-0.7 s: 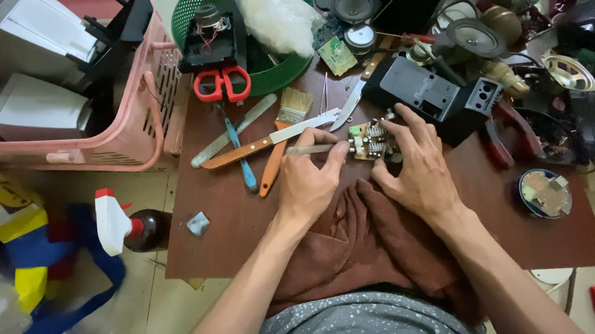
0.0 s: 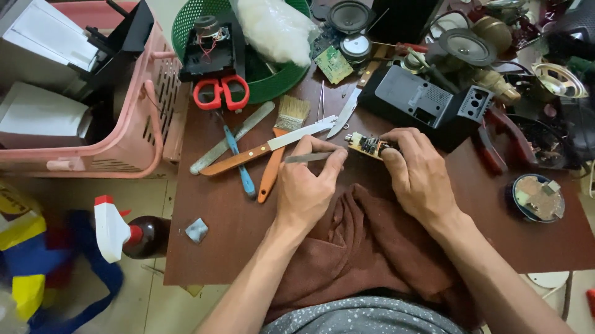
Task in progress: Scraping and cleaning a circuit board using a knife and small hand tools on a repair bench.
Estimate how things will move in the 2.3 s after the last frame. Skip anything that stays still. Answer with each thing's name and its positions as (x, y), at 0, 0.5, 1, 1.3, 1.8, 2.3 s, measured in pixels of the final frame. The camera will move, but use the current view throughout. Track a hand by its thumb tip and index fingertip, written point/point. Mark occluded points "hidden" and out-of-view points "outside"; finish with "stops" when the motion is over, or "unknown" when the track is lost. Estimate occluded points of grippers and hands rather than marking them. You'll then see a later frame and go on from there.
thin flat metal scraping tool: (311, 157) (310, 156) (316, 161) (331, 163) (343, 179) (341, 179)
left hand: (345, 152)/(339, 153) (344, 151)/(338, 151) (339, 153)/(333, 155) (343, 159)/(339, 161) (350, 170)/(347, 172) (349, 167)/(345, 171)
right hand: (385, 149)/(381, 138) (382, 149)/(382, 139) (359, 173)/(377, 130) (359, 174)/(375, 132) (359, 175)/(370, 134) (360, 176)/(364, 135)

